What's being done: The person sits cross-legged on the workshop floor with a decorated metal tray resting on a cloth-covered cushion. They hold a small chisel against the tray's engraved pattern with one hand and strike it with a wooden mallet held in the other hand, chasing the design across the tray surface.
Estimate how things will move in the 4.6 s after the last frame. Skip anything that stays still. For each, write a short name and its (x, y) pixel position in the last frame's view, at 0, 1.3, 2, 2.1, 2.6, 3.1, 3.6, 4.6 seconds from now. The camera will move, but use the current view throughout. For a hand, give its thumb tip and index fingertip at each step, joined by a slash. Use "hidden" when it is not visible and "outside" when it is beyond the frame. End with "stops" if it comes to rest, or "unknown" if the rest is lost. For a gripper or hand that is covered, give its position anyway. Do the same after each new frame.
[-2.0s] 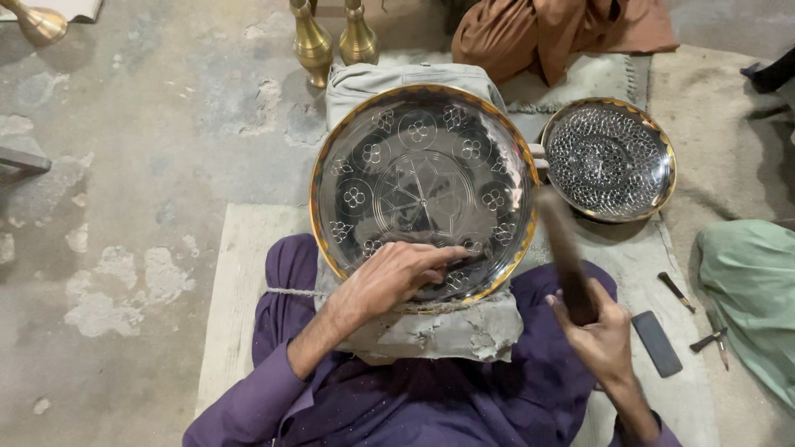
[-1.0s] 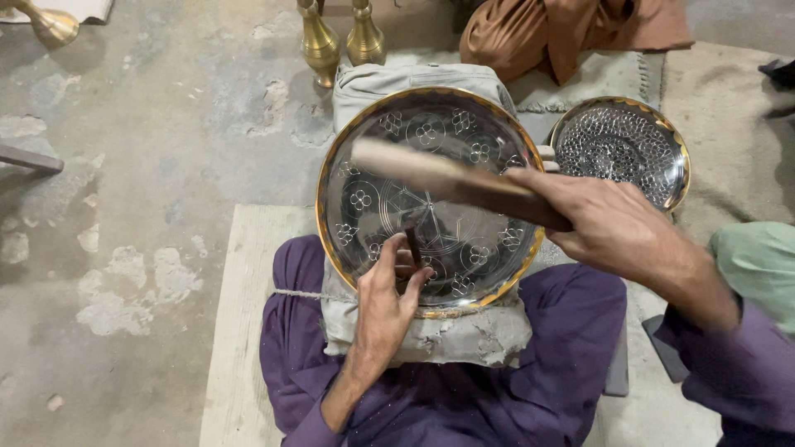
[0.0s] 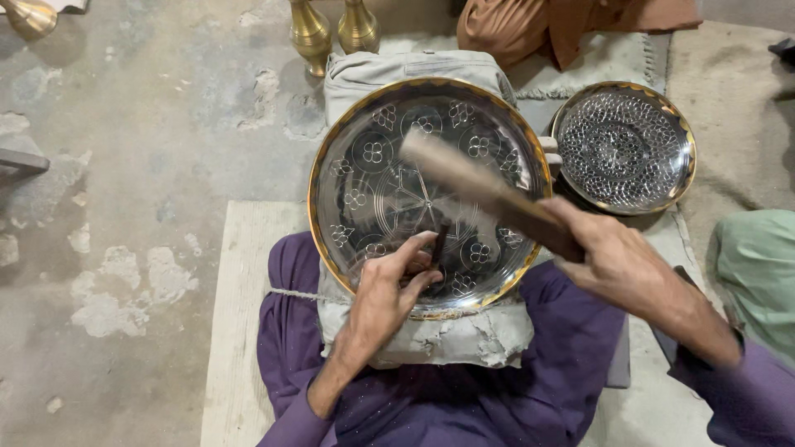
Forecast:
wooden mallet stick: (499, 199) (602, 304) (578, 334) (583, 343) (547, 342) (573, 306) (605, 315) (516, 215)
small dark metal chisel: (439, 246) (474, 282) (480, 304) (479, 305) (472, 305) (468, 267) (467, 272) (417, 250)
left hand: (438, 275)/(432, 231) (448, 301)/(481, 267) (441, 299)/(482, 287) (444, 306)/(481, 287) (441, 304)/(473, 290) (453, 290)/(486, 255) (447, 291)/(481, 263) (424, 272)/(411, 235)
right hand: (557, 256)/(538, 205) (571, 335)/(591, 316) (571, 351)/(595, 328) (567, 353)/(588, 331) (565, 366)/(571, 342) (571, 344)/(591, 313) (574, 334)/(595, 317) (578, 255)/(548, 191)

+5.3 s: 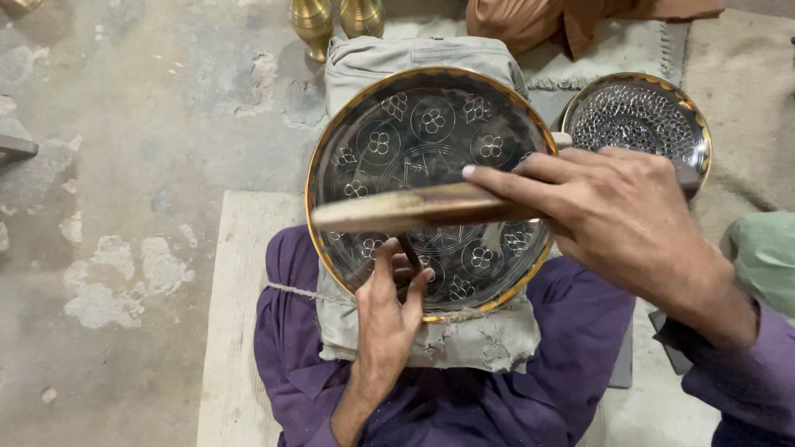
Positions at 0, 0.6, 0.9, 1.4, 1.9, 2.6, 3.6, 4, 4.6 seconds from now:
wooden mallet stick: (466, 204) (465, 176) (493, 216) (530, 239) (553, 273) (549, 306) (558, 324) (580, 306) (599, 322)
small dark metal chisel: (409, 252) (421, 246) (431, 246) (453, 251) (466, 267) (474, 281) (460, 276) (467, 262) (486, 293)
left hand: (427, 271)/(404, 240) (427, 271)/(413, 231) (434, 272)/(424, 230) (445, 280)/(448, 236) (453, 290)/(478, 248) (446, 298)/(482, 269) (437, 278)/(476, 261) (452, 284)/(484, 250) (444, 286)/(491, 277)
right hand: (527, 207)/(472, 164) (530, 224)/(503, 151) (577, 251)/(535, 193) (601, 282)/(580, 227) (595, 321)/(595, 279) (575, 350)/(582, 318) (568, 374)/(581, 338) (573, 349)/(601, 312) (569, 337)/(585, 319)

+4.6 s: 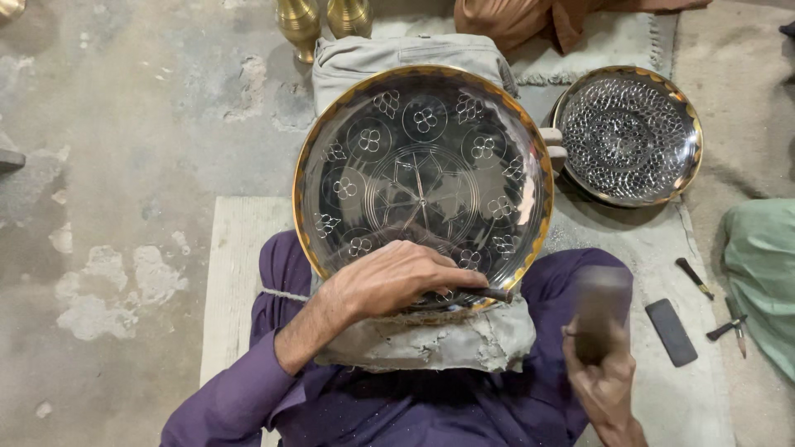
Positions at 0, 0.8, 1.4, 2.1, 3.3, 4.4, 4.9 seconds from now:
wooden mallet stick: (596, 317) (529, 230) (496, 199) (415, 173) (598, 214) (543, 295) (567, 283)
small dark metal chisel: (482, 292) (438, 243) (404, 245) (403, 248) (455, 247) (455, 270) (467, 262)
left hand: (440, 286)/(486, 275) (428, 270)/(428, 229) (414, 267)/(398, 230) (422, 268)/(397, 237) (441, 275)/(450, 235) (436, 297)/(465, 259) (454, 281)/(488, 255)
right hand: (567, 332)/(582, 314) (602, 273)/(570, 220) (564, 220)/(512, 168) (510, 211)/(457, 135) (585, 278)/(589, 239) (581, 336)/(576, 298) (587, 329)/(598, 292)

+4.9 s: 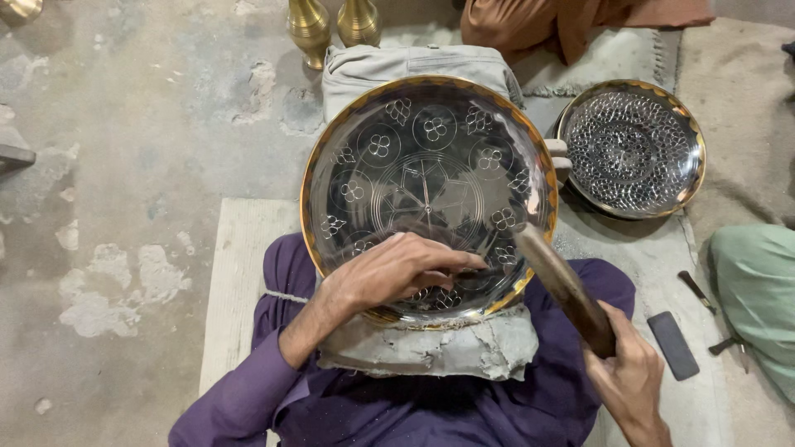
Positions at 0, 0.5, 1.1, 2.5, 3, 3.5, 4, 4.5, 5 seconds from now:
wooden mallet stick: (569, 293) (624, 307) (532, 230) (471, 210) (518, 219) (561, 191) (562, 211) (598, 201) (616, 229)
small dark metal chisel: (470, 269) (476, 278) (445, 242) (418, 250) (446, 246) (448, 248) (458, 249) (461, 252) (462, 259)
left hand: (456, 288)/(490, 263) (450, 288)/(482, 262) (432, 270)/(433, 229) (431, 270)/(411, 234) (439, 279)/(438, 233) (440, 275)/(440, 232) (446, 277)/(453, 233) (448, 278)/(456, 239) (444, 287)/(459, 245)
right hand: (588, 340)/(599, 303) (570, 324)/(591, 309) (608, 281)/(582, 223) (544, 207)/(488, 170) (592, 249)/(560, 199) (593, 267)/(594, 204) (579, 278)/(582, 228) (582, 287)/(591, 233) (573, 298)/(590, 267)

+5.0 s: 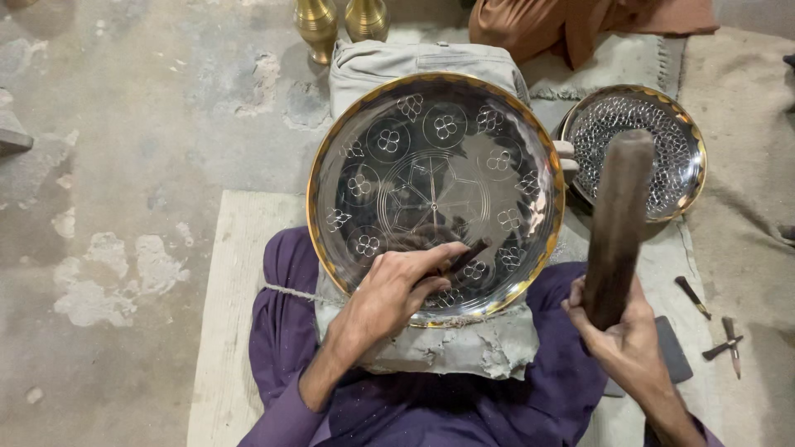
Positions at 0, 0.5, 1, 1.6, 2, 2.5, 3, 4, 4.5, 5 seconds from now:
wooden mallet stick: (617, 232) (585, 260) (556, 293) (626, 237) (514, 210) (433, 184) (442, 190) (446, 175) (479, 154) (519, 145)
small dark metal chisel: (465, 258) (471, 251) (487, 277) (468, 248) (428, 234) (407, 244) (404, 246) (419, 241) (433, 238) (442, 239)
left hand: (446, 285)/(461, 243) (451, 274)/(477, 233) (457, 279)/(494, 262) (443, 268)/(466, 229) (427, 256)/(420, 217) (424, 262)/(401, 233) (426, 260)/(399, 236) (429, 259)/(414, 227) (435, 261)/(424, 223) (439, 268)/(435, 224)
right hand: (572, 300)/(590, 270) (585, 317)/(601, 283) (571, 324)/(581, 302) (575, 293)/(602, 262) (599, 245)/(564, 197) (524, 220)/(473, 158) (533, 213)/(489, 151) (547, 207)/(498, 148) (551, 221)/(528, 158) (556, 230)/(551, 170)

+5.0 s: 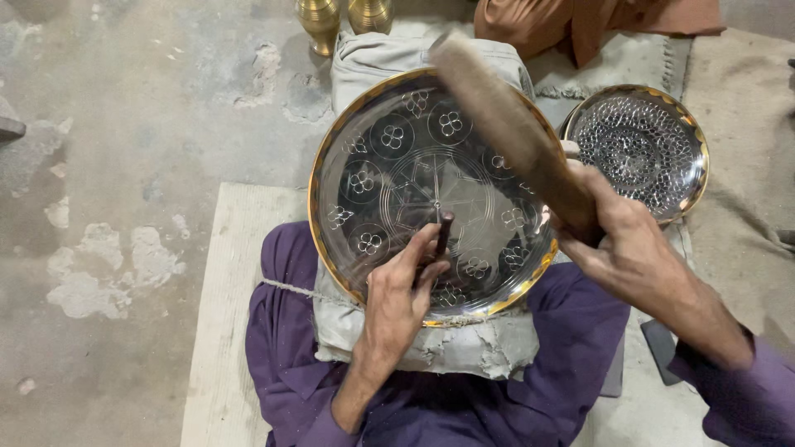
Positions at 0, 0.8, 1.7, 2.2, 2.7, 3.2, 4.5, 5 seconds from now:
wooden mallet stick: (522, 144) (589, 224) (639, 253) (553, 151) (435, 194) (428, 197) (414, 173) (449, 194)
small dark metal chisel: (442, 237) (470, 235) (479, 252) (437, 227) (398, 239) (398, 241) (408, 238) (416, 233)
left hand: (438, 266)/(435, 222) (447, 264)/(469, 220) (436, 260)/(484, 233) (430, 254)/(429, 213) (422, 253)/(401, 234) (422, 253)/(394, 234) (426, 256)/(400, 222) (428, 252)/(407, 218)
right hand: (557, 231)/(553, 170) (591, 289)/(609, 256) (577, 303)/(605, 279) (586, 226)/(605, 165) (529, 199)/(461, 151) (525, 210)/(459, 151) (547, 209)/(495, 138) (549, 186)/(492, 156)

